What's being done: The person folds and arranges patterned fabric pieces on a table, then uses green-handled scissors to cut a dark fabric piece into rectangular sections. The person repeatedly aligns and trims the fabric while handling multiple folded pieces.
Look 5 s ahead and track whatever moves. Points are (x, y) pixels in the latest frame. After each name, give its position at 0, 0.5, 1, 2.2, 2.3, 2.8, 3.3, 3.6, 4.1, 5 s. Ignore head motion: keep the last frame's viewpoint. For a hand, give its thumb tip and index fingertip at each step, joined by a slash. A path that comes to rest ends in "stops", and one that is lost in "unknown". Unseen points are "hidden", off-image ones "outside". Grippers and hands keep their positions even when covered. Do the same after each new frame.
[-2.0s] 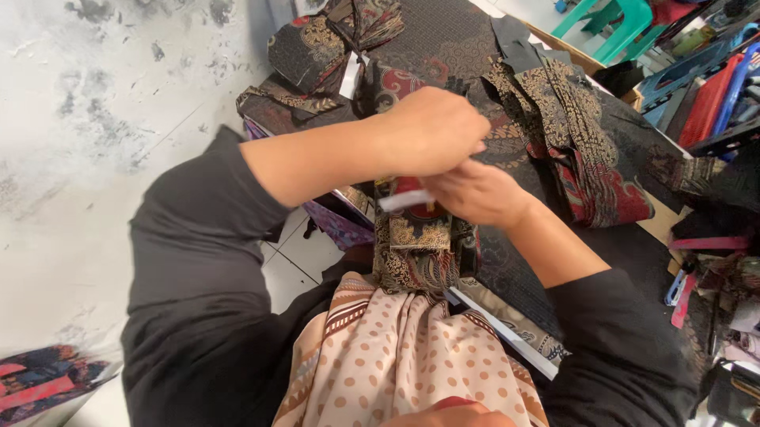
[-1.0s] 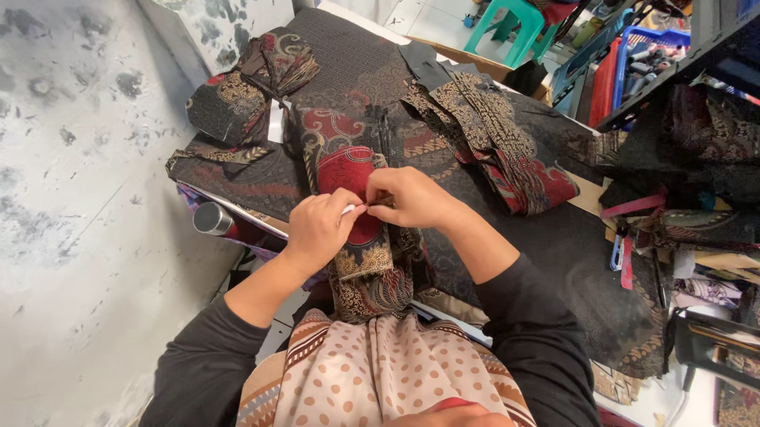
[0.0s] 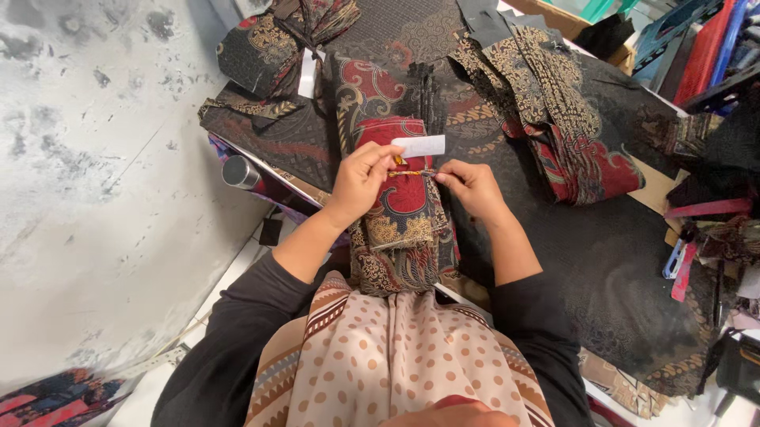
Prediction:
folded red and black batik bundle: (395, 178) (387, 186) (395, 192) (397, 185) (394, 185) (416, 186) (450, 132) (365, 15) (321, 9) (321, 11)
yellow patterned fabric tie with tag: (410, 172) (409, 128) (379, 131) (414, 176) (407, 177) (422, 192) (483, 132) outside outside outside
left hand: (392, 158)/(402, 148) (401, 178)/(408, 167) (394, 172)/(371, 128) (385, 188)/(379, 187) (365, 181)/(363, 177) (391, 181)/(366, 143) (317, 111)/(308, 83) (294, 129)/(258, 96) (301, 131)/(271, 102) (251, 66)/(202, 62)
right hand: (440, 177)/(444, 178) (420, 168)/(416, 135) (404, 186)/(403, 176) (435, 178)/(437, 173) (442, 173)/(442, 167) (452, 174)/(447, 171) (514, 137)/(484, 126) (445, 10)/(429, 4) outside/(394, 12) (513, 183)/(558, 143)

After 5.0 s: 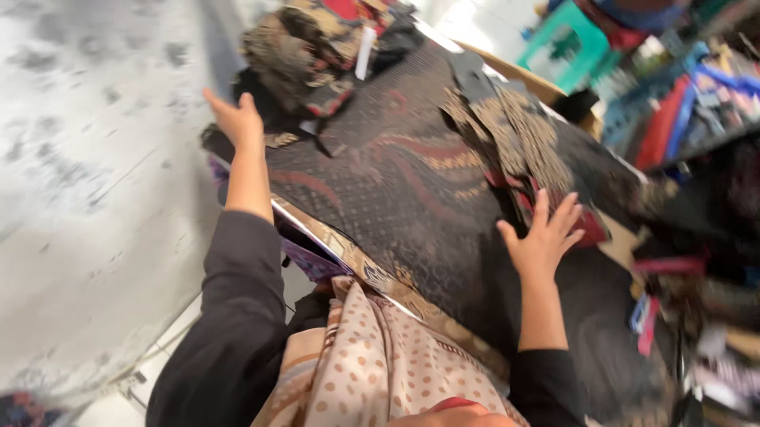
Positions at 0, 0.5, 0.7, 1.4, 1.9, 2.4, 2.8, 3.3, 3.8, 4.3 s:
folded red and black batik bundle: (327, 47) (348, 51) (330, 43) stops
yellow patterned fabric tie with tag: (362, 14) (381, 21) outside hidden hidden outside stops
dark batik bundle with black tie: (279, 109) (289, 114) (307, 135) (302, 107) stops
stack of long batik fabric pieces: (517, 148) (517, 148) (517, 148) (517, 148) (517, 148) (534, 150) (533, 152) (561, 150) (530, 186) (478, 234)
left hand: (254, 91)/(206, 82) (285, 94)/(268, 95) (296, 115)/(288, 127) (274, 152)/(254, 130) (421, 252)/(428, 238) (431, 287)/(442, 277) (517, 190)/(519, 191) (539, 163)/(531, 166) (482, 200)/(488, 193) (393, 240)/(417, 206)
right hand: (497, 226)/(541, 192) (328, 150)/(334, 88) (330, 73)/(333, 10) (425, 173)/(434, 138) (513, 234)/(561, 214) (556, 205)/(569, 197) (550, 215)/(560, 201) (525, 226)/(552, 209) (511, 226)/(518, 213) (446, 323)/(465, 252)

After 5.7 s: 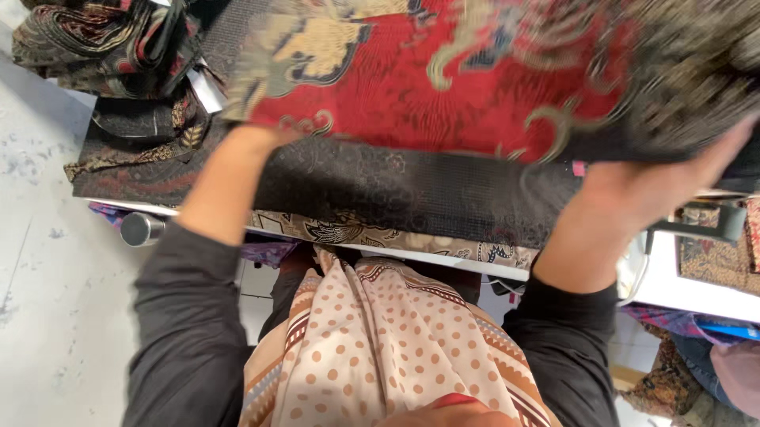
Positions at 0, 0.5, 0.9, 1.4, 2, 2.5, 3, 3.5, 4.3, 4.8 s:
stack of long batik fabric pieces: (463, 83) (355, 176) (351, 171) (338, 184) (343, 170) (338, 173) (349, 167) (347, 152) (347, 165) (344, 166)
left hand: (335, 116)/(328, 71) (230, 183)/(226, 170) (197, 166)/(179, 150) (171, 194)/(106, 198) (186, 188)/(117, 182) (385, 167)/(378, 139) (391, 197)/(395, 171) (389, 157)/(386, 132) (377, 198)/(381, 176) (380, 169)/(378, 147)
right hand: (714, 131)/(705, 81) (425, 231)/(392, 240) (413, 220)/(382, 237) (442, 200)/(453, 200) (489, 186)/(502, 180) (471, 140)/(486, 122) (456, 209)/(462, 196) (468, 154)/(473, 140) (471, 214)/(475, 194) (473, 160)/(473, 142)

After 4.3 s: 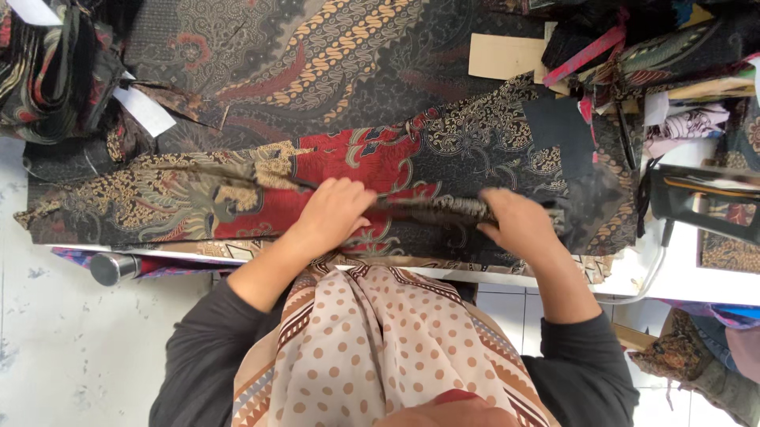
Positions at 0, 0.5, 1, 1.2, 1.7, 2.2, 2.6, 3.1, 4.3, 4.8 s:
left hand: (366, 228)/(367, 204) (367, 191)/(361, 165) (360, 200)/(378, 172) (352, 228)/(360, 208) (371, 195)/(366, 153) (373, 196)/(372, 154) (376, 185)/(363, 143) (395, 184)/(393, 128) (461, 235)/(486, 193) (465, 232)/(488, 191)
right hand: (480, 229)/(484, 205) (481, 165)/(480, 143) (493, 188)/(487, 160) (511, 238)/(499, 219) (488, 172)/(486, 130) (508, 196)/(496, 171) (474, 162)/(480, 116) (649, 143)/(698, 134) (749, 75)/outside outside

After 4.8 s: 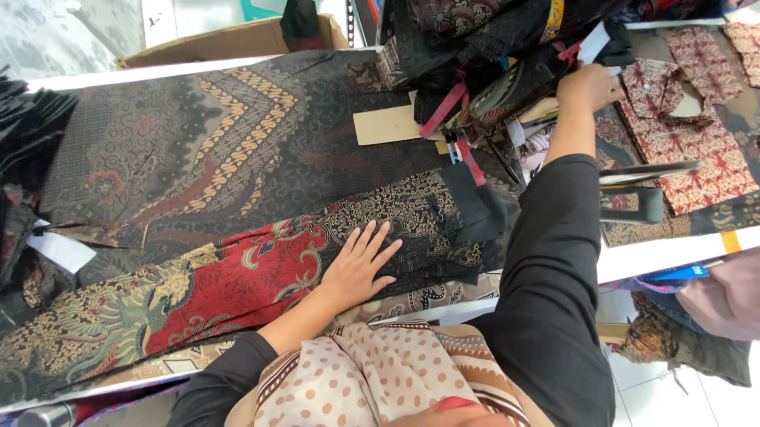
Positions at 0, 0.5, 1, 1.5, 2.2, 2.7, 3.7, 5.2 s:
green-handled scissors: hidden hidden (486, 243) (468, 238) stops
pale pink patterned cloth scrap: (537, 145) (537, 145) (537, 145) (537, 145) (537, 145) (536, 132) (543, 128) (542, 140)
left hand: (394, 282)/(400, 239) (405, 258)/(404, 228) (422, 226)/(419, 221) (350, 247)/(345, 244) (347, 247)/(346, 242) (348, 249)/(347, 244) (345, 249)/(343, 245) (345, 254)/(345, 250)

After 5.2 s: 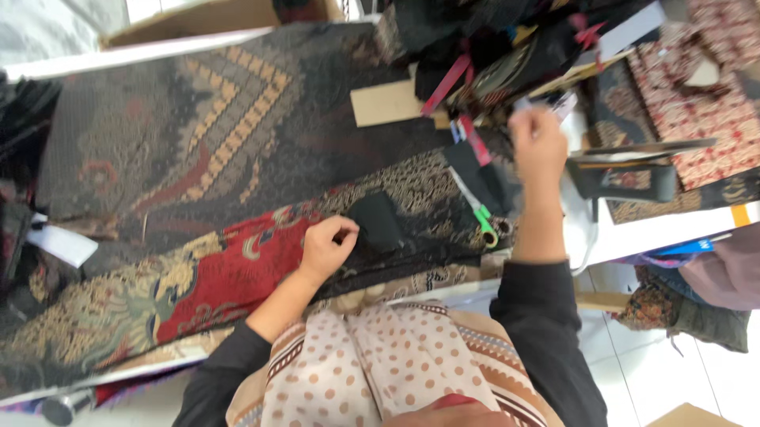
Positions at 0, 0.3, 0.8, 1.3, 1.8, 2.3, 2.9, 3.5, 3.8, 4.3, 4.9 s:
green-handled scissors: (477, 210) (466, 214) (467, 239) (382, 286) (358, 293) (359, 280) (360, 273) (355, 262) (352, 255) (351, 257) (523, 212)
dark rectangular fabric piece: (378, 222) (367, 225) (357, 220) (365, 214) (364, 218) (365, 218) (367, 219) (369, 220) (371, 221) (382, 212) hidden
pale pink patterned cloth scrap: (558, 107) (532, 119) stops
left hand: (352, 232)/(353, 228) (353, 232)/(345, 232) (342, 244)/(342, 224) (345, 247)/(342, 219) (349, 252)/(340, 220) (349, 254)/(333, 216) (353, 258)/(328, 214) (352, 264)/(329, 218) (352, 268)/(332, 222) (334, 297)/(341, 251) (416, 187)/(413, 174)
right hand: (522, 122)/(531, 119) (477, 232)/(483, 215) (464, 256)/(462, 233) (413, 313)/(392, 290) (375, 317)/(367, 291) (375, 301)/(369, 285) (375, 293)/(370, 279) (374, 282)/(368, 268) (371, 274)/(368, 264) (371, 278)/(365, 267) (490, 222)/(504, 204)

